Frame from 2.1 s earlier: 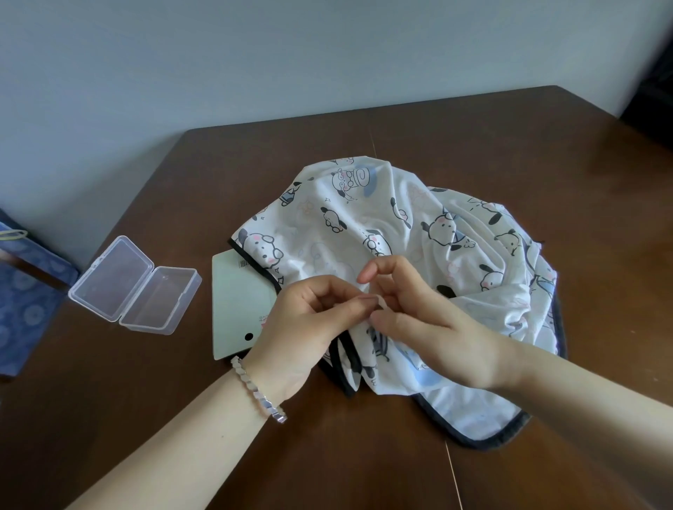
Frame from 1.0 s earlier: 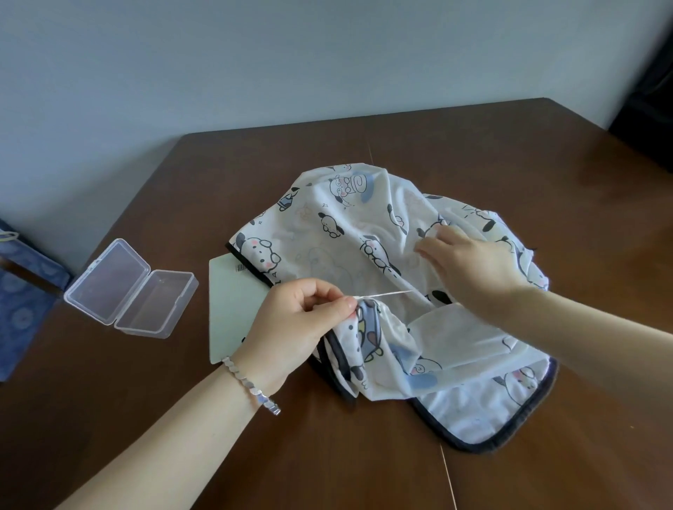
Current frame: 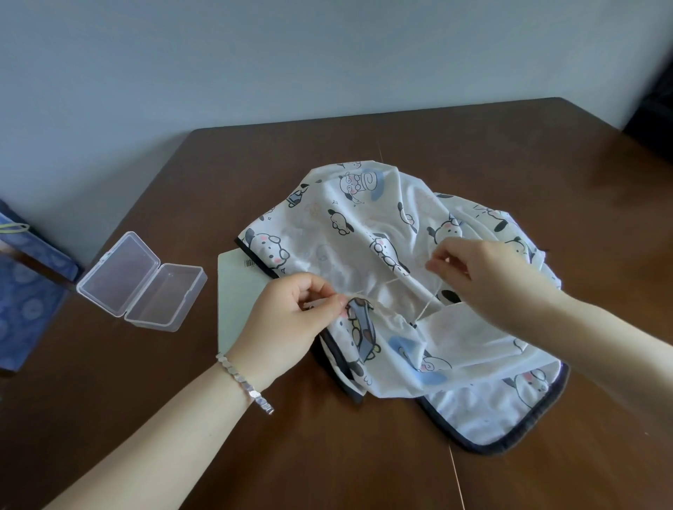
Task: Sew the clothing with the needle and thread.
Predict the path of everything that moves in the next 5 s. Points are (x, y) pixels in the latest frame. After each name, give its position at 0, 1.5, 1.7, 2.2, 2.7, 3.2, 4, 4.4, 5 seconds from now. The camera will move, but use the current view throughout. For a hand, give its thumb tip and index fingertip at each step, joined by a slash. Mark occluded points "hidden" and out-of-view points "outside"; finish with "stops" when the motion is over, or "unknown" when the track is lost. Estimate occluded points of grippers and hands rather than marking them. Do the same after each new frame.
sewing needle with white thread: (435, 259) (360, 310) (359, 311) (368, 304) (377, 295) (392, 296) (433, 227) (479, 209) (455, 213)
left hand: (344, 296)/(342, 302) (347, 288)/(349, 291) (350, 294)/(354, 295) (364, 303)/(371, 305) (372, 301)/(379, 293) (382, 316)/(402, 308) (366, 307)/(368, 314) (356, 305)/(357, 313) (366, 302)/(377, 301)
right hand: (425, 257)/(432, 270) (367, 308)/(361, 321) (365, 308)/(358, 321) (364, 297)/(362, 321) (381, 310)/(373, 300) (390, 289)/(382, 298) (443, 224)/(430, 229) (488, 209)/(478, 212) (461, 207)/(450, 213)

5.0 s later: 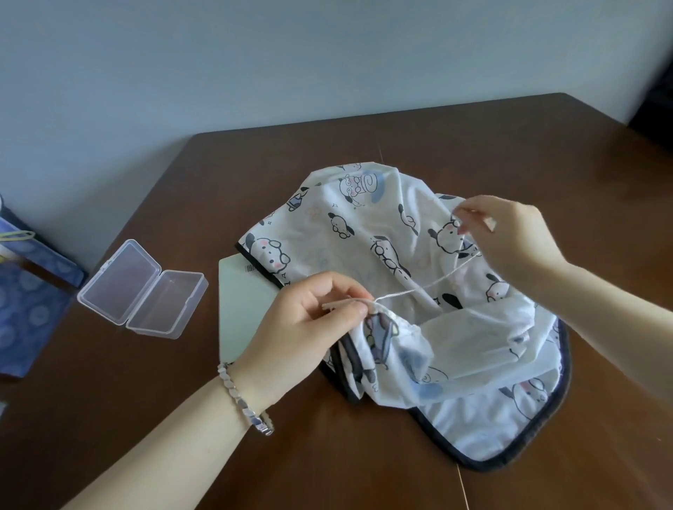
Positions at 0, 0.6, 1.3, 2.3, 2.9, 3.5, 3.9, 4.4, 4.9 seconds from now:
sewing needle with white thread: (456, 215) (385, 291) (379, 300) (380, 302) (378, 308) (453, 198) (411, 261) (391, 266) (434, 270)
left hand: (366, 309)/(378, 307) (369, 307)/(375, 297) (377, 309)/(379, 303) (382, 313)/(386, 312) (393, 318)/(383, 322) (375, 300)/(364, 309) (340, 291)/(339, 300) (347, 291)/(348, 299) (342, 290)/(339, 301)
right hand: (463, 209)/(452, 215) (404, 287)/(383, 285) (399, 290)/(376, 293) (382, 304)/(380, 305) (375, 309)/(368, 309) (449, 213)/(433, 210) (418, 259)/(407, 264) (356, 284)/(363, 280) (418, 270)/(433, 289)

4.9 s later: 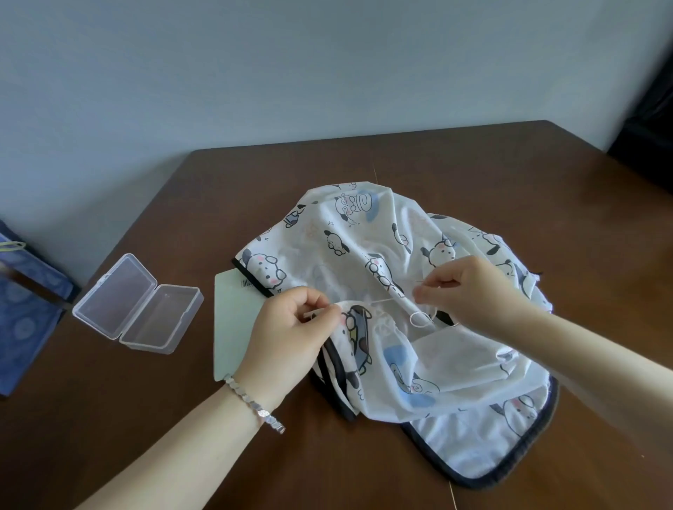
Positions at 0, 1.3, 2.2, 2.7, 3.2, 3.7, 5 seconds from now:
sewing needle with white thread: (426, 288) (418, 250) (412, 259) (400, 272) (403, 275) (401, 276) (416, 257)
left hand: (337, 307)/(334, 317) (369, 329)/(354, 314) (353, 325)/(356, 315) (362, 320)/(363, 318) (352, 333)/(365, 319) (359, 325)/(363, 326) (354, 329)/(374, 327)
right hand: (411, 288)/(425, 307) (369, 307)/(418, 295) (370, 318)/(416, 300) (353, 333)/(412, 315) (368, 330)/(415, 314) (367, 330)/(411, 316) (370, 321)/(425, 298)

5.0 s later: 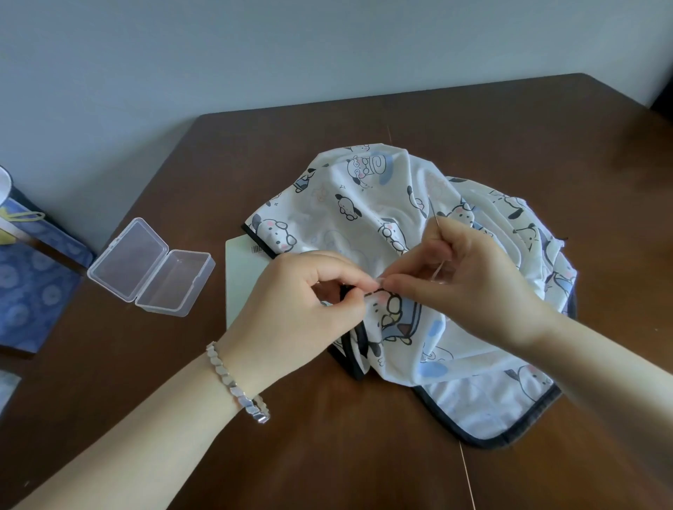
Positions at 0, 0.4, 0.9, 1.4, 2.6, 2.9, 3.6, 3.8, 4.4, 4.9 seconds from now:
sewing needle with white thread: (434, 215) (433, 219) (437, 244) (382, 309) (389, 294) (395, 289) (456, 209) (484, 186) (457, 214) (489, 203)
left hand: (367, 290)/(387, 288) (389, 289)/(386, 279) (368, 283)/(369, 283) (371, 273)/(373, 276) (381, 289)/(394, 286) (388, 301)/(405, 301) (389, 295)/(403, 296) (389, 293)/(399, 297) stops
right hand: (384, 283)/(443, 258) (381, 286)/(442, 270) (439, 248)/(427, 291) (383, 308)/(370, 329) (384, 309)/(371, 308) (387, 300)/(397, 277) (443, 213)/(436, 214) (463, 186)/(460, 186) (461, 218)/(455, 223) (498, 203)/(490, 208)

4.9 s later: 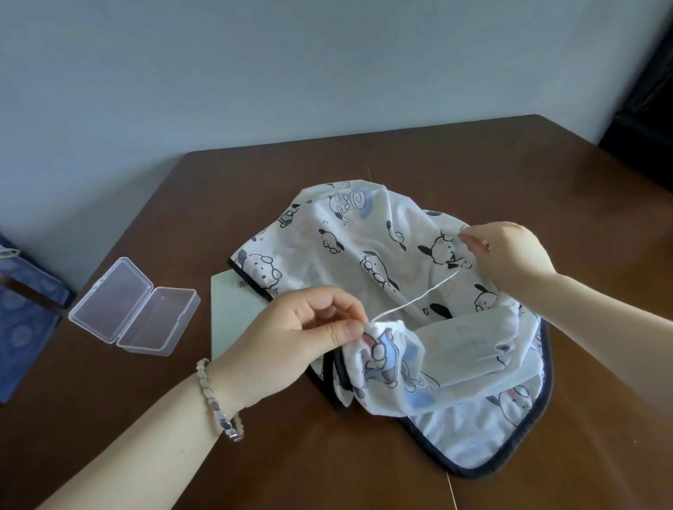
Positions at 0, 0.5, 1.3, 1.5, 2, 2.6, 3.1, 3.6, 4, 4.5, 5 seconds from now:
sewing needle with white thread: (462, 234) (372, 293) (358, 314) (358, 320) (364, 321) (368, 306) (399, 251) (420, 268) (400, 267) (416, 281) (392, 298)
left hand: (366, 328)/(377, 330) (369, 326)/(360, 315) (351, 325)/(361, 320) (357, 331)/(361, 325) (365, 333)/(362, 322) (382, 309)/(371, 306) (379, 298)/(373, 298) (337, 302)/(340, 299) (339, 303)/(342, 306) (332, 304)/(338, 304) (336, 300)/(339, 295)
right hand: (469, 234)/(463, 239) (380, 293)/(364, 291) (372, 304)/(354, 305) (370, 310)/(352, 314) (367, 320)/(359, 314) (372, 316)/(361, 313) (398, 252)/(384, 257) (419, 265)/(412, 272) (378, 273)/(379, 268) (406, 282)/(409, 294) (398, 290)/(372, 304)

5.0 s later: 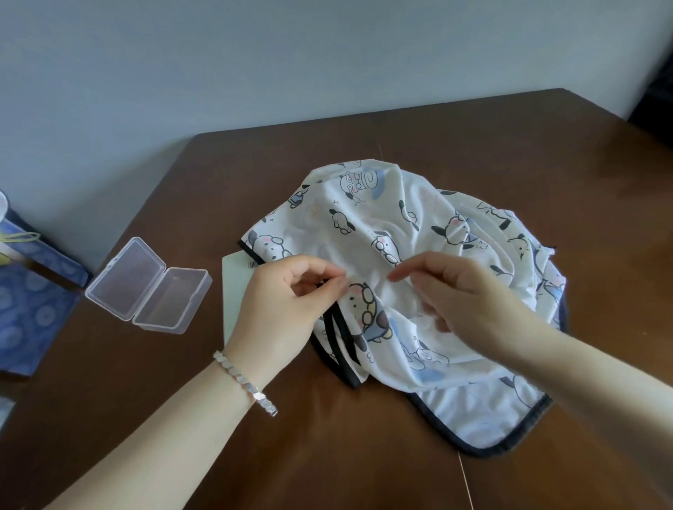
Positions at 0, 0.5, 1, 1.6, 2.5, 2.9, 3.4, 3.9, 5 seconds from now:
sewing needle with white thread: (405, 277) (364, 300) (365, 300) (363, 289) (423, 265) (456, 221) (465, 208) (398, 254) (375, 286)
left hand: (347, 279)/(350, 274) (352, 280)/(352, 279) (355, 293)/(358, 296) (366, 298)/(373, 297) (388, 312)/(387, 313) (382, 306)/(382, 309) (376, 319)/(374, 321) (372, 310)/(376, 305) (360, 304)/(366, 297)
right hand: (411, 269)/(384, 283) (371, 302)/(366, 317) (360, 301)/(358, 318) (370, 309)/(364, 312) (401, 279)/(407, 280) (450, 223)/(451, 223) (474, 205)/(468, 209) (403, 252)/(395, 252) (383, 273)/(373, 274)

